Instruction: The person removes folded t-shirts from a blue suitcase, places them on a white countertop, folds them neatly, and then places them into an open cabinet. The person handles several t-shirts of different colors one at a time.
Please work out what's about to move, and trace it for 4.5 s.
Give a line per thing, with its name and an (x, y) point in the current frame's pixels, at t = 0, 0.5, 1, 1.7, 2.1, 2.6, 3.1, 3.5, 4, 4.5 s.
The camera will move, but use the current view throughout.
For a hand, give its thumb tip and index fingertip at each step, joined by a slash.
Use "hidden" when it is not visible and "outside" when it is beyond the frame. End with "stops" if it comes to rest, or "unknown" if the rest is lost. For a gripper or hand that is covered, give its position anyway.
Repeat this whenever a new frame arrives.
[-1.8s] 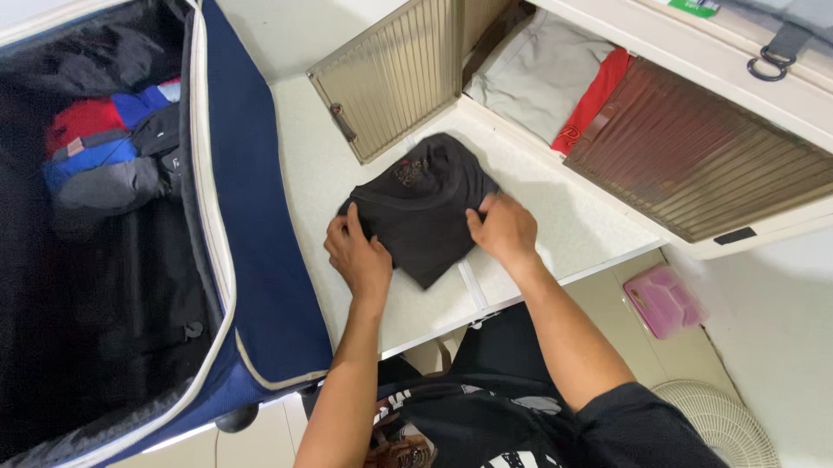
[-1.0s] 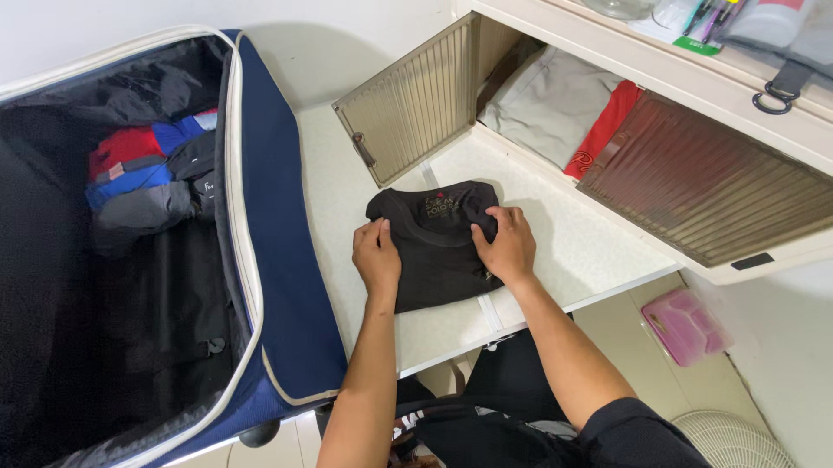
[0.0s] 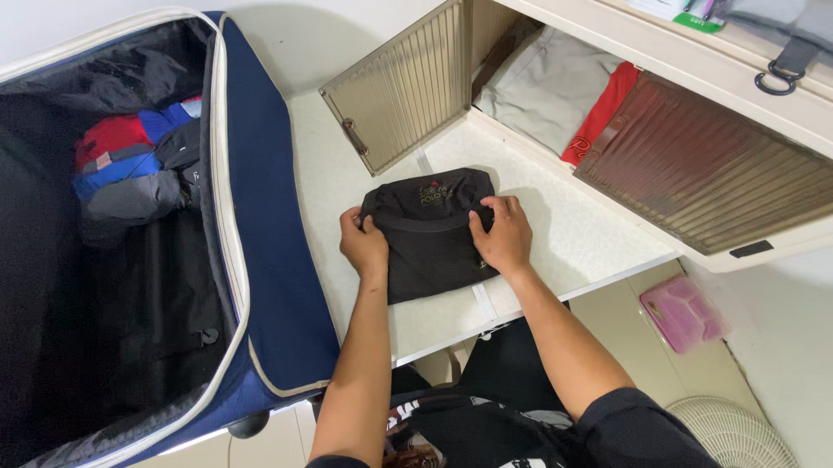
left hand: (369, 215)/(357, 205) (384, 237)/(373, 219) (391, 208)/(371, 204) (368, 199)/(342, 198) (373, 211)/(342, 197) (424, 242)/(399, 208) (413, 217)/(393, 198) (417, 219)/(396, 192) (425, 224)/(406, 200) (425, 225)/(406, 202)
right hand: (473, 214)/(484, 204) (480, 212)/(494, 192) (480, 212)/(488, 202) (479, 212)/(488, 202) (482, 214)/(490, 202) (472, 214)/(479, 190) (429, 226)/(437, 194) (430, 221)/(441, 188) (499, 168)/(522, 142) (520, 132)/(552, 96)

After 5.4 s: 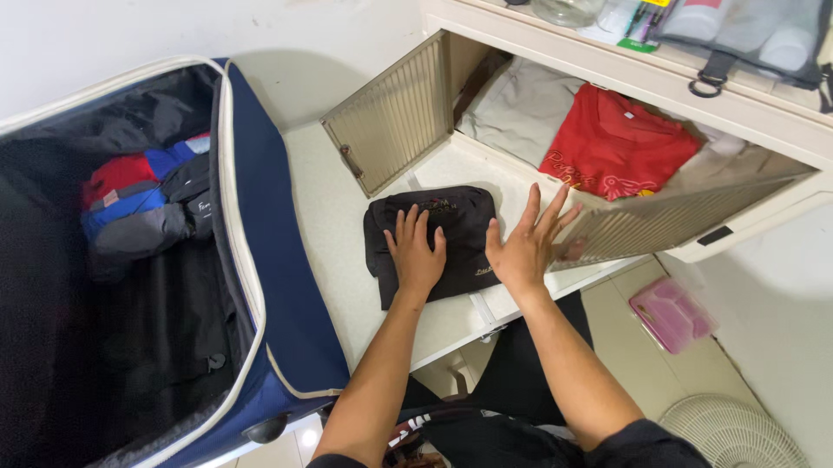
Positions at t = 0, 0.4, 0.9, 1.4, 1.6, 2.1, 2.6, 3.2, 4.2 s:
dark gray t-shirt with gold lettering: (436, 244) (447, 246) (485, 250) (493, 255) (491, 249) (498, 250) (533, 161) (516, 111) (517, 106)
ribbed translucent cabinet door: (670, 221) (708, 255) (743, 293) (754, 291) stops
left hand: (438, 232)/(423, 212) (471, 240)/(457, 220) (517, 255)/(505, 228) (472, 239)/(460, 214) (455, 238)/(428, 214) (474, 230)/(465, 228) (494, 144)/(486, 129) (495, 151)/(496, 105) (495, 139)/(488, 112)
right hand: (493, 225)/(537, 187) (543, 253)/(605, 225) (597, 243)/(673, 220) (577, 238)/(599, 229) (552, 235)/(579, 229) (522, 246)/(520, 237) (553, 198)/(570, 155) (529, 146)/(578, 112) (540, 137)/(551, 124)

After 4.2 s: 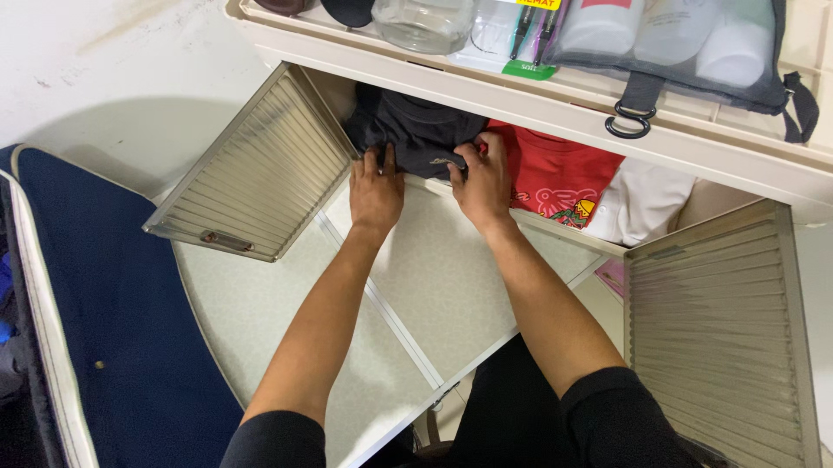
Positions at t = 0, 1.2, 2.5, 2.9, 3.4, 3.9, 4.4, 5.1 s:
dark gray t-shirt with gold lettering: (416, 133) (411, 136) (409, 132) (413, 126) (419, 104) stops
black t-shirt with white script: (20, 366) (20, 366) (20, 366) (20, 366) (20, 366) (20, 366) (20, 366) (28, 347)
left hand: (402, 174)/(387, 144) (420, 161)/(388, 129) (415, 188)/(412, 171) (411, 225)/(405, 188) (331, 230)/(319, 189) (79, 296)/(59, 251) outside outside
right hand: (450, 167)/(458, 151) (438, 183)/(445, 157) (439, 185)/(442, 174) (438, 180)/(441, 172) (384, 209)/(392, 195) (183, 251)/(195, 232) outside (52, 348)/(44, 325)

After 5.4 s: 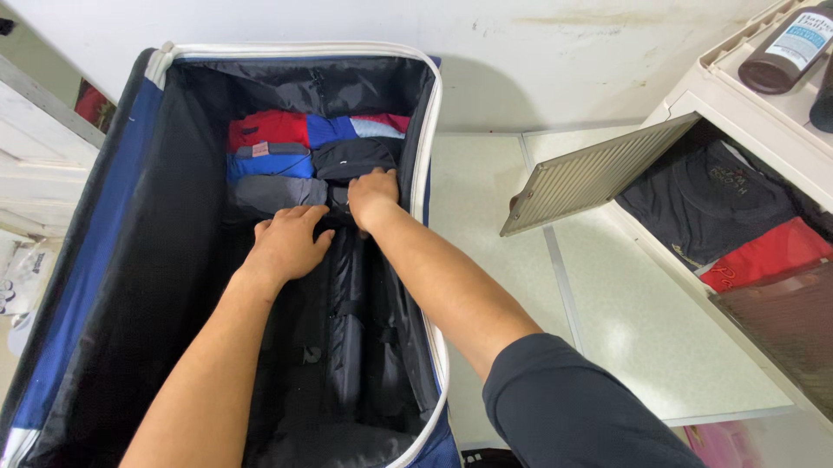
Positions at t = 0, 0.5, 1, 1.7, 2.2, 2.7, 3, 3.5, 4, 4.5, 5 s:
black t-shirt with white script: (351, 192) (348, 192) (328, 165) (336, 163) (460, 211) (609, 288) (614, 293) (585, 311) (575, 309) (574, 311) (582, 321)
left hand: (330, 235)/(324, 207) (321, 225)/(303, 196) (307, 172)/(278, 162) (303, 148)/(302, 127) (402, 188)/(366, 150) (566, 330)/(558, 257) (577, 303)/(573, 259) (551, 330)/(539, 289) (538, 321)/(526, 291) (575, 349)/(578, 297) (591, 353)/(599, 302)
right hand: (359, 221)/(361, 187) (344, 229)/(358, 188) (322, 191)/(326, 162) (399, 182)/(399, 136) (505, 258)/(500, 208) (662, 312)/(653, 272) (658, 322)/(653, 289) (619, 330)/(623, 303) (616, 323)/(626, 304) (619, 324)/(618, 314) (639, 325)/(623, 322)

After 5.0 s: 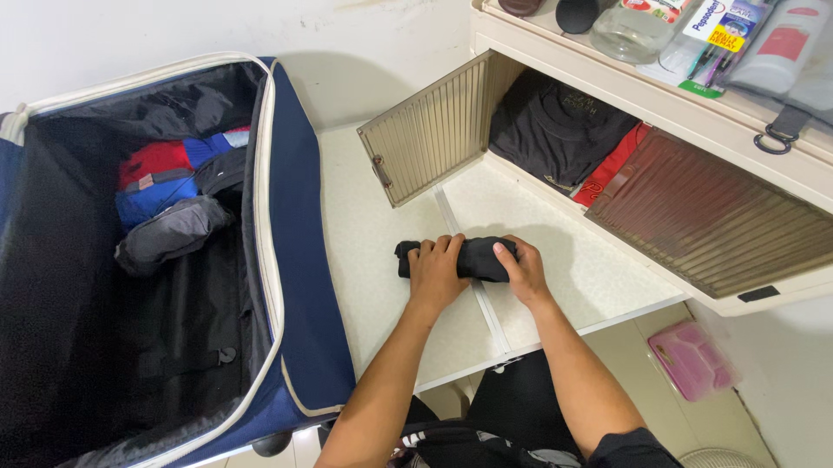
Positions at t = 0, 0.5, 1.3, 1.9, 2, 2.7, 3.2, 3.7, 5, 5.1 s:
left hand: (468, 284)/(461, 236) (471, 249)/(455, 256) (447, 262)/(422, 241) (444, 263)/(422, 236) (445, 262)/(424, 234) (471, 269)/(455, 243) (442, 288)/(430, 260) (462, 255)/(445, 233) (424, 241)/(413, 222) (424, 243)/(408, 224)
right hand: (498, 246)/(492, 249) (504, 240)/(501, 224) (486, 255)/(489, 232) (464, 260)/(465, 234) (463, 261)/(466, 235) (462, 260)/(467, 234) (462, 260)/(467, 234) (464, 258)/(469, 232) (447, 247)/(451, 222) (450, 244)/(454, 219)

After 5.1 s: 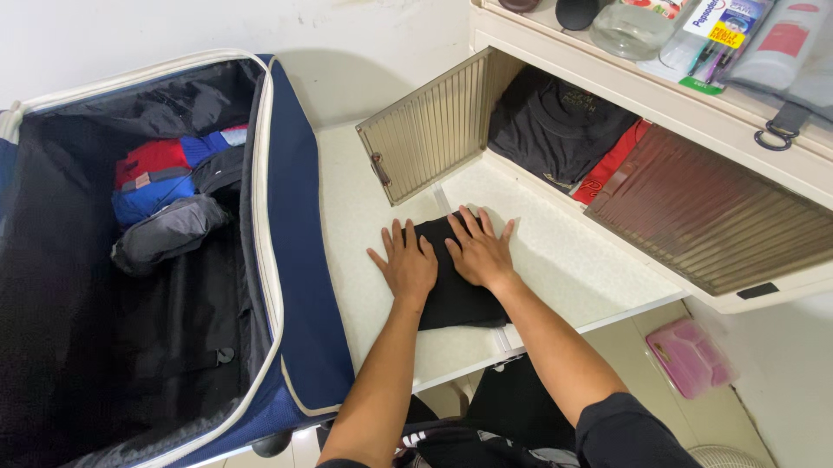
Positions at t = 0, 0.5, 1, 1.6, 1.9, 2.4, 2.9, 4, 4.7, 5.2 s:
black t-shirt with white script: (454, 270) (448, 266) (453, 264) (430, 264) (428, 207) (452, 265) (446, 274) stops
left hand: (423, 241)/(407, 223) (443, 273)/(426, 250) (437, 262)/(399, 242) (411, 256)/(388, 249) (434, 263)/(445, 222) (439, 278)/(419, 258) (409, 257)/(394, 248) (395, 258)/(372, 249) (386, 261)/(384, 250) (395, 264)/(382, 247)
right hand: (449, 242)/(453, 217) (454, 245)/(459, 221) (469, 274)/(476, 242) (492, 262)/(495, 242) (500, 258)/(499, 247) (499, 263)/(509, 247) (497, 268)/(501, 251) (492, 263)/(502, 248) (493, 239)/(500, 235) (491, 240)/(505, 222)

